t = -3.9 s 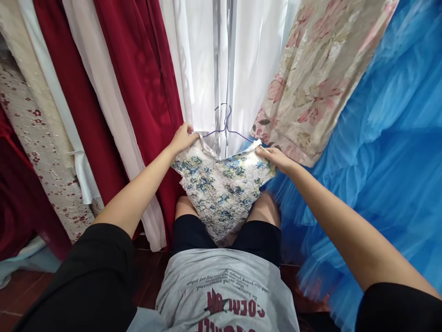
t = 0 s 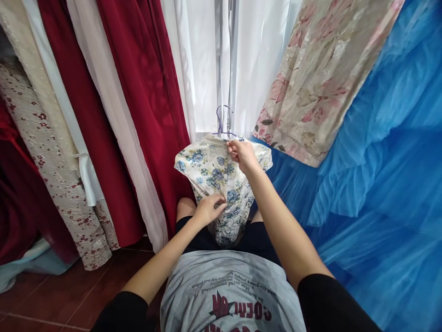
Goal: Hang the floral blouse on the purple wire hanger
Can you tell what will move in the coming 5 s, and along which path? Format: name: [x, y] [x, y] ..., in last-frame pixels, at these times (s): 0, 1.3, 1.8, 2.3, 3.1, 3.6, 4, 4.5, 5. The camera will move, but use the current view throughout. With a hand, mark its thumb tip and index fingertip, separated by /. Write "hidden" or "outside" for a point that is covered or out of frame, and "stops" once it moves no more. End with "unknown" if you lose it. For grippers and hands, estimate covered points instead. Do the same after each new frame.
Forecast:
white floral blouse: [222, 183] [220, 181] [234, 193] [231, 207] [250, 212] [231, 190] [224, 184] [226, 189] [212, 199]
purple wire hanger: [225, 138] [225, 138] [225, 138] [225, 138] [225, 138] [225, 138] [225, 138] [224, 144] [215, 156]
left hand: [225, 204]/[225, 204] [168, 149]/[171, 149] [205, 177]/[205, 177] [233, 175]/[231, 173] [234, 206]/[228, 209] [206, 169]/[202, 177] [176, 160]/[180, 159] [194, 139]/[191, 138] unknown
right hand: [229, 142]/[228, 146] [223, 180]/[224, 185] [257, 187]/[262, 190] [238, 174]/[227, 186] [271, 193]/[270, 186] [245, 144]/[247, 143] [250, 143]/[249, 140] [263, 146]/[267, 150] [221, 171]/[210, 165]

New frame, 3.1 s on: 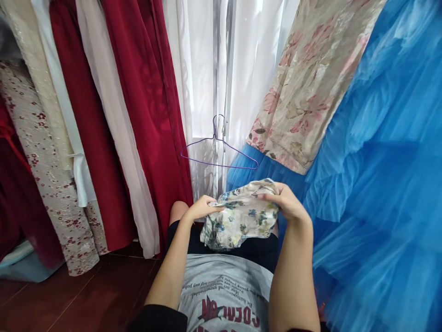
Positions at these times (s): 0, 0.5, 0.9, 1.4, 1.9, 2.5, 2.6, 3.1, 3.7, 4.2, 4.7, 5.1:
white floral blouse: [240, 217] [224, 195] [217, 189] [219, 194] [205, 203] [178, 219] [181, 215] [217, 185] [223, 190] [222, 191] [222, 184] [218, 185]
purple wire hanger: [217, 148] [217, 148] [217, 148] [216, 151] [209, 160] [195, 178] [200, 176] [217, 139] [222, 151] stops
left hand: [226, 211]/[220, 214] [200, 174]/[196, 182] [172, 165]/[176, 164] [190, 145]/[187, 144] unknown
right hand: [260, 198]/[259, 192] [238, 152]/[240, 151] [242, 151]/[242, 149] [254, 154]/[258, 158] [211, 176]/[202, 170] [226, 192]/[233, 158] [231, 190]/[237, 159] [239, 160]/[247, 141] [230, 201]/[232, 211] [228, 202]/[227, 211] [229, 188]/[227, 193] [232, 146]/[229, 147]

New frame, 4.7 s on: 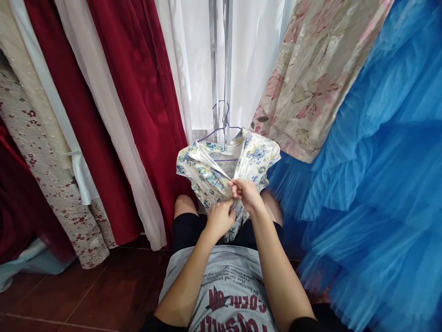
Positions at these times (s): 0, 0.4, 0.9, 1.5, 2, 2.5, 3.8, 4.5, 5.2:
white floral blouse: [225, 175] [221, 176] [226, 182] [230, 187] [230, 207] [238, 215] [224, 184] [224, 186] hidden
purple wire hanger: [225, 138] [225, 138] [225, 138] [225, 138] [225, 138] [225, 138] [225, 138] [205, 133] [210, 138]
left hand: [232, 211]/[238, 207] [227, 215]/[232, 214] [227, 136]/[228, 141] [196, 181]/[196, 182] [234, 174]/[236, 175] [240, 189]/[243, 200] [198, 136]/[198, 122] [202, 123]/[205, 125] unknown
right hand: [233, 179]/[231, 184] [234, 135]/[231, 135] [230, 151]/[229, 158] [243, 176]/[242, 180] [241, 174]/[227, 181] [242, 203]/[239, 197] [254, 145]/[256, 145] [288, 172]/[265, 173] [243, 196]/[231, 202]

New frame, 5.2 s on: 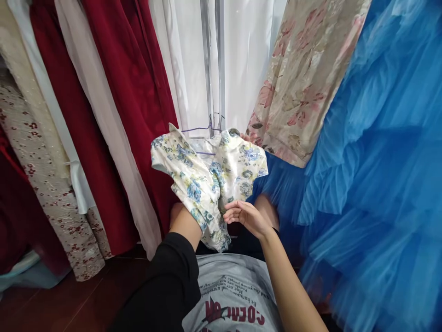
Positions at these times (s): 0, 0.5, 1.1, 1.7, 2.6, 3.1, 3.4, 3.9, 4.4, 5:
white floral blouse: hidden hidden [210, 191] [209, 189] [210, 188] [215, 191] [223, 203] [225, 219] [229, 193] [215, 188]
right hand: [236, 203]/[225, 209] [220, 196]/[222, 205] [229, 191]/[229, 195] [223, 176]/[226, 180] [214, 157]/[219, 161] [219, 173]/[220, 178] [243, 184]/[240, 189] [227, 199]/[224, 199] [243, 148]/[244, 149] [237, 147]/[234, 145]

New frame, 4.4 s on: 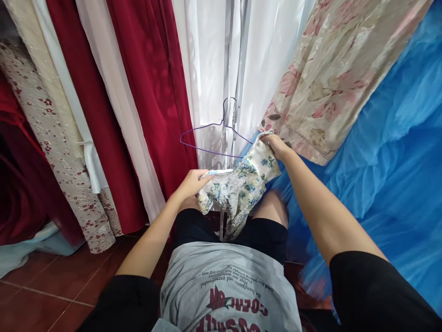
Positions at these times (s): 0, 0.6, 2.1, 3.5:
white floral blouse: [240, 184] [226, 178] [232, 177] [236, 176]
purple wire hanger: [222, 136] [222, 136] [242, 126] [236, 135]
left hand: [213, 176]/[206, 184] [186, 144]/[183, 141] unknown
right hand: [259, 139]/[260, 140] [253, 137]/[250, 134] [280, 142]/[278, 146] [237, 189]/[236, 196]

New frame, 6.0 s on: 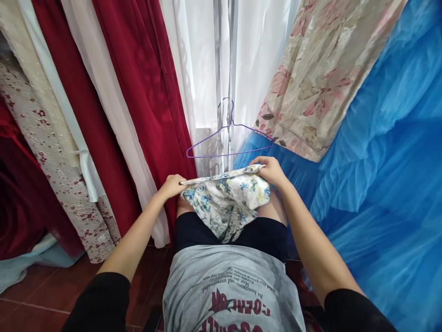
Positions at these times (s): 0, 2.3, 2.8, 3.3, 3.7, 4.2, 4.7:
white floral blouse: [225, 199] hidden hidden hidden [223, 182] [226, 177] [224, 179]
purple wire hanger: [231, 136] hidden hidden [221, 139] stops
right hand: [250, 169]/[249, 164] [340, 166]/[272, 172] [256, 174]/[242, 183] [234, 187]/[234, 197] [225, 193]/[228, 202] [224, 188]/[227, 192] [223, 140]/[222, 144]

